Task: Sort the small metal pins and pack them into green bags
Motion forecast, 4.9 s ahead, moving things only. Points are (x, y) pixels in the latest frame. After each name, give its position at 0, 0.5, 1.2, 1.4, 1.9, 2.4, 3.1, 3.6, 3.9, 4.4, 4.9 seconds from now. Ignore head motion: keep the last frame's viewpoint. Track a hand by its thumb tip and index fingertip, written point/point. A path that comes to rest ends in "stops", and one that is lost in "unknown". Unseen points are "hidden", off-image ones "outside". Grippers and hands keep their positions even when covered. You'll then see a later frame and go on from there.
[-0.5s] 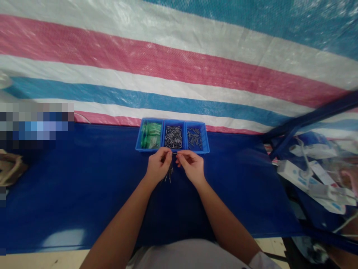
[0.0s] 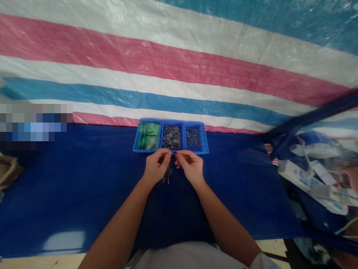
small bunch of metal pins: (167, 175) (167, 175) (167, 175) (167, 175) (167, 175) (167, 175) (167, 175) (167, 175) (167, 169) (163, 169) (164, 163)
left hand: (170, 155)/(171, 154) (170, 155)/(170, 158) (171, 156)/(171, 155) (170, 156)/(170, 157) (170, 155)/(171, 154) (171, 155)/(171, 155) (168, 153)/(171, 157) (160, 150)/(160, 159) (160, 149)/(161, 159) (153, 148)/(156, 157) (155, 149)/(157, 158)
right hand: (177, 155)/(177, 153) (177, 156)/(176, 153) (178, 155)/(178, 153) (178, 155)/(177, 153) (180, 154)/(180, 152) (181, 153)/(180, 152) (181, 153)/(180, 150) (171, 164)/(165, 159) (161, 178)/(161, 161) (157, 183)/(155, 178) (162, 172)/(160, 171)

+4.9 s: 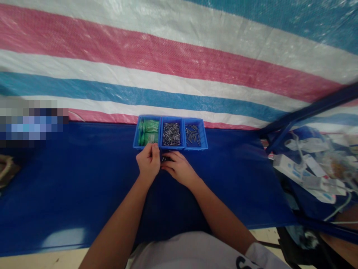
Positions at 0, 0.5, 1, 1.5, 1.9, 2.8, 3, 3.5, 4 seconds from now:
small bunch of metal pins: (164, 159) (165, 159) (175, 161) stops
left hand: (156, 145)/(158, 153) (156, 145)/(158, 154) (171, 153)/(172, 151) (170, 151)/(171, 150) stops
right hand: (163, 167)/(160, 167) (164, 165)/(161, 167) (183, 150)/(181, 151) (181, 148)/(181, 146) stops

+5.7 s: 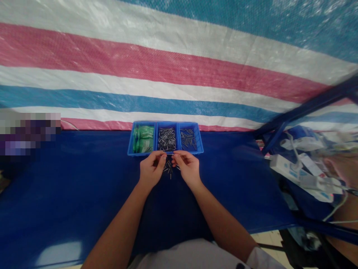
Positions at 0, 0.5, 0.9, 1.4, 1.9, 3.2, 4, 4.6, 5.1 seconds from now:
left hand: (164, 156)/(165, 155) (163, 155)/(164, 156) (164, 156)/(164, 152) (164, 156)/(164, 155) (163, 155)/(164, 155) (165, 157)/(165, 161) (168, 158)/(169, 156) (168, 159)/(169, 155) (167, 158)/(168, 163)

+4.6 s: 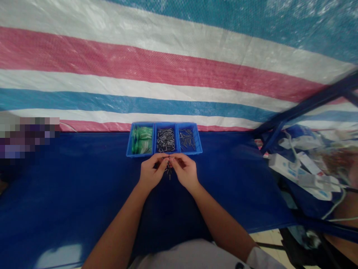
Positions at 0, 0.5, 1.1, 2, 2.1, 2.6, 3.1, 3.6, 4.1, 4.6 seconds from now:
left hand: (167, 160)/(168, 156) (166, 159)/(167, 164) (167, 160)/(167, 158) (166, 158)/(167, 159) (166, 158)/(167, 162) (168, 160)/(168, 158) (166, 159)/(168, 160) (163, 160)/(163, 171) (170, 162)/(170, 160) (166, 160)/(167, 163)
right hand: (171, 160)/(169, 156) (170, 161)/(168, 157) (171, 160)/(168, 157) (171, 160)/(168, 157) (170, 160)/(167, 158) (172, 159)/(169, 157) (171, 160)/(168, 157) (168, 165)/(163, 164) (174, 159)/(174, 158) (172, 161)/(169, 164)

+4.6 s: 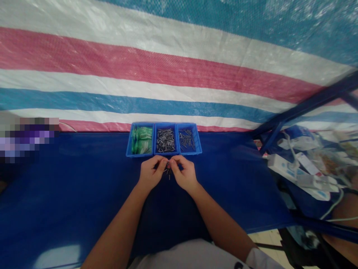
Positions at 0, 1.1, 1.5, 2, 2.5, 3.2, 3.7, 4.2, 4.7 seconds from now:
small metal pin: (168, 160) (170, 159) (168, 160) (170, 159) (162, 153) (161, 153) (168, 159) stops
left hand: (166, 160)/(167, 163) (164, 159)/(167, 158) (164, 159)/(165, 163) (166, 160)/(166, 157) (158, 155)/(160, 151) (157, 155)/(159, 152) (164, 161)/(168, 159) (166, 161)/(168, 158) (164, 159)/(164, 157)
right hand: (171, 161)/(169, 164) (174, 157)/(171, 164) (174, 158)/(170, 165) (174, 157)/(172, 164) (175, 152)/(170, 157) (174, 166)/(173, 165) (171, 164)/(172, 165) (171, 160)/(169, 159) (172, 158)/(171, 154)

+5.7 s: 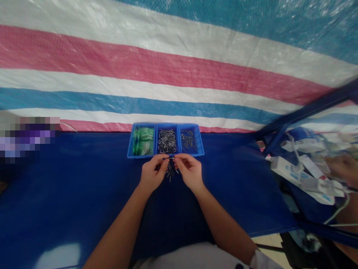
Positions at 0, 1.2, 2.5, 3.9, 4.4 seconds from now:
left hand: (167, 161)/(168, 156) (168, 161)/(170, 161) (172, 165)/(174, 160) (167, 162)/(168, 164) (166, 162)/(167, 168)
right hand: (175, 159)/(175, 157) (173, 162)/(171, 160) (177, 162)/(174, 159) (173, 162)/(169, 169) (174, 160)/(172, 169)

